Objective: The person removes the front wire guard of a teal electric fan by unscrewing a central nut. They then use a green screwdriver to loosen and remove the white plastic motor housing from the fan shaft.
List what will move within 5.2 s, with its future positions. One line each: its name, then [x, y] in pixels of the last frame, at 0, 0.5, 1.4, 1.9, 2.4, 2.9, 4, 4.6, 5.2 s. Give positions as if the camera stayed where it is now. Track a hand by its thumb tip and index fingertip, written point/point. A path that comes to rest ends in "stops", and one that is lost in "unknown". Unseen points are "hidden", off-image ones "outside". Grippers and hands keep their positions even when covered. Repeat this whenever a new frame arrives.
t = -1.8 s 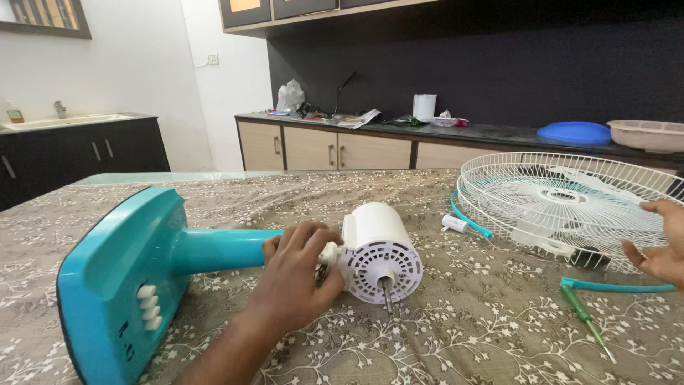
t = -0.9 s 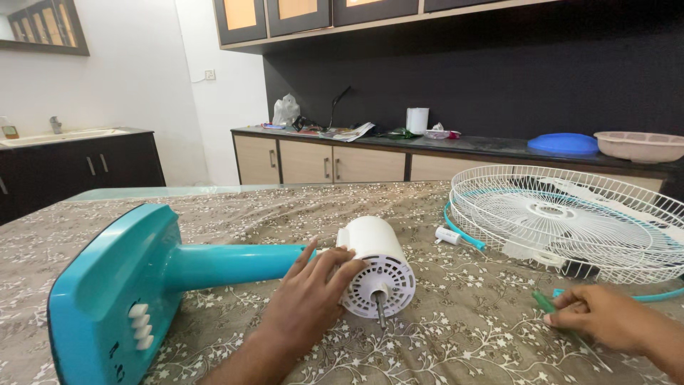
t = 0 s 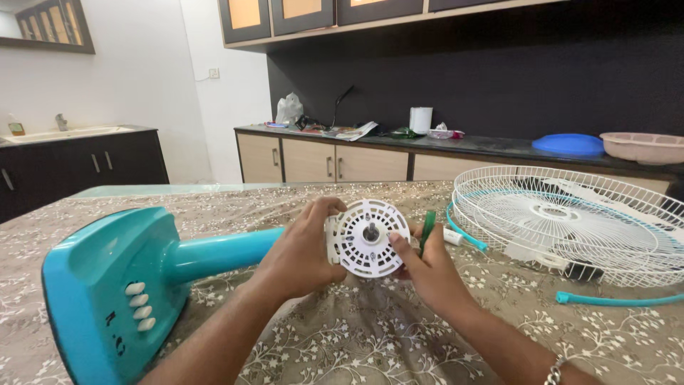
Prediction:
green screwdriver: [426, 232] [428, 224] [408, 196] [402, 201] [401, 202] [391, 199] [376, 195] [376, 203] [379, 202]
left hand: [343, 269]/[338, 207] [367, 287]/[333, 207] [378, 283]/[325, 210] [373, 283]/[327, 211] stops
right hand: [397, 230]/[405, 227] [409, 222]/[407, 225] [397, 198]/[398, 192] [385, 205]/[387, 202] [388, 203]/[390, 199] [374, 208]/[379, 199] [364, 200]/[356, 168] [367, 201]/[358, 172] [379, 204]/[369, 178]

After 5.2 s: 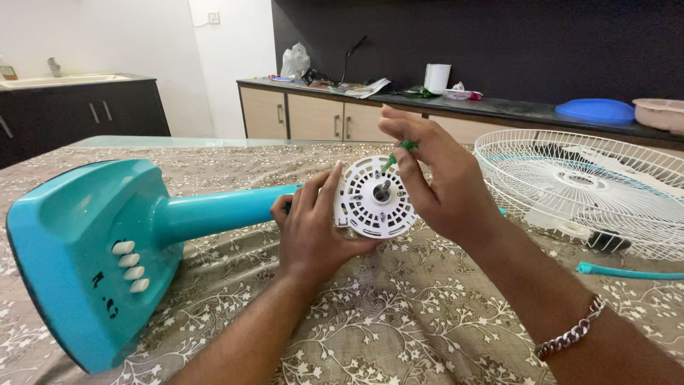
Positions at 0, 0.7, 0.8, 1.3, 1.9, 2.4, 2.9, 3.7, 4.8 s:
green screwdriver: [398, 155] [400, 153] [406, 155] [403, 154] [395, 161] [399, 154] [407, 154] [415, 139] [390, 159]
right hand: [398, 157]/[389, 125] [394, 149]/[390, 120] [405, 151]/[397, 118] [402, 157]/[399, 115] [385, 172]/[388, 134] [389, 160]/[389, 122] [402, 157]/[400, 123] [409, 141]/[415, 99] [375, 185]/[383, 178]

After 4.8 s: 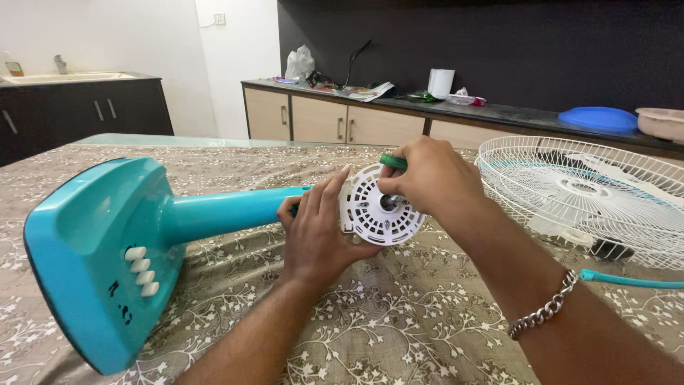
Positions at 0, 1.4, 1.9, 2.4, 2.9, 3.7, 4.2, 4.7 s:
green screwdriver: [398, 165] [398, 162] [394, 165] [394, 164] [427, 145] [517, 219] [454, 144] [444, 170]
small metal screw: [381, 182] [378, 180] [382, 182] [380, 182] [402, 162] hidden hidden hidden
right hand: [382, 189]/[390, 183] [378, 186]/[389, 174] [385, 190]/[389, 181] [382, 193]/[384, 182] [407, 165]/[410, 164] [492, 234]/[500, 222] [444, 152]/[439, 127] [439, 169]/[442, 161]

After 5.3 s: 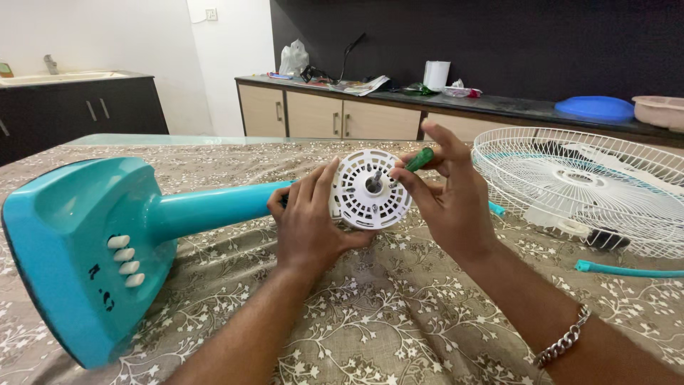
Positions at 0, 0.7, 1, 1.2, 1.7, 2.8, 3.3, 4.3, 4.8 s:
right hand: [401, 178]/[415, 137] [401, 167]/[402, 132] [404, 172]/[398, 133] [392, 183]/[390, 147] [406, 166]/[402, 135] [420, 154]/[427, 110] [409, 165]/[403, 137] [403, 179]/[394, 134] [407, 176]/[404, 129]

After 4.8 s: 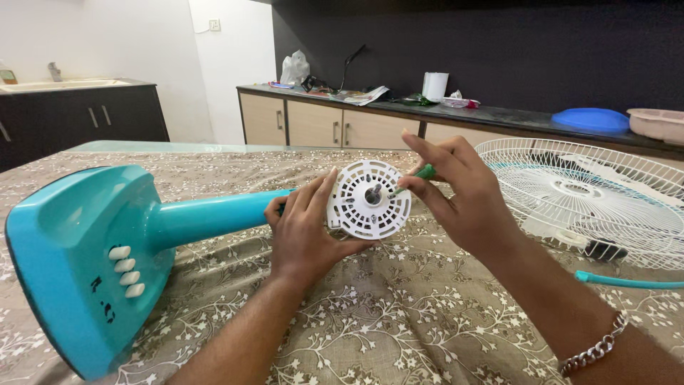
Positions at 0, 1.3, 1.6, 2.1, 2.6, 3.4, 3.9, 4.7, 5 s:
green screwdriver: [418, 178] [410, 176] [411, 180] [412, 176] [411, 179] [415, 178] [430, 184] [418, 190] [445, 172]
small metal screw: [391, 196] [391, 196] [391, 196] [391, 196] [391, 196] [391, 196] [390, 196] [388, 194] [408, 175]
right hand: [406, 185]/[402, 139] [408, 179]/[404, 145] [407, 184]/[403, 148] [402, 185]/[406, 146] [409, 182]/[403, 153] [417, 187]/[415, 149] [398, 196]/[401, 184] [390, 201]/[392, 188] [412, 181]/[415, 177]

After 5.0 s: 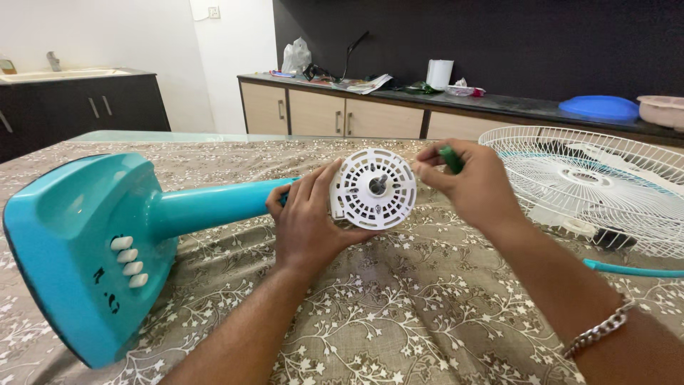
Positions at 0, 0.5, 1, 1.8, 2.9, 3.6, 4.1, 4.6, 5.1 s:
green screwdriver: [452, 161] [514, 215] [502, 195] [444, 165] [400, 183] [386, 191] [375, 201] [408, 223] [411, 233]
left hand: [380, 240]/[337, 161] [378, 243]/[336, 160] [375, 241]/[335, 161] [383, 236]/[333, 159] [381, 235]/[333, 159] [380, 234]/[331, 161] [377, 231]/[331, 161] [373, 244]/[343, 143] [366, 236]/[358, 135]
right hand: [418, 171]/[420, 167] [496, 236]/[498, 234] [487, 200]/[486, 217] [452, 156]/[440, 160] [390, 194]/[385, 165] [374, 204]/[368, 165] [369, 215]/[362, 182] [409, 234]/[419, 240] [399, 210]/[390, 230]

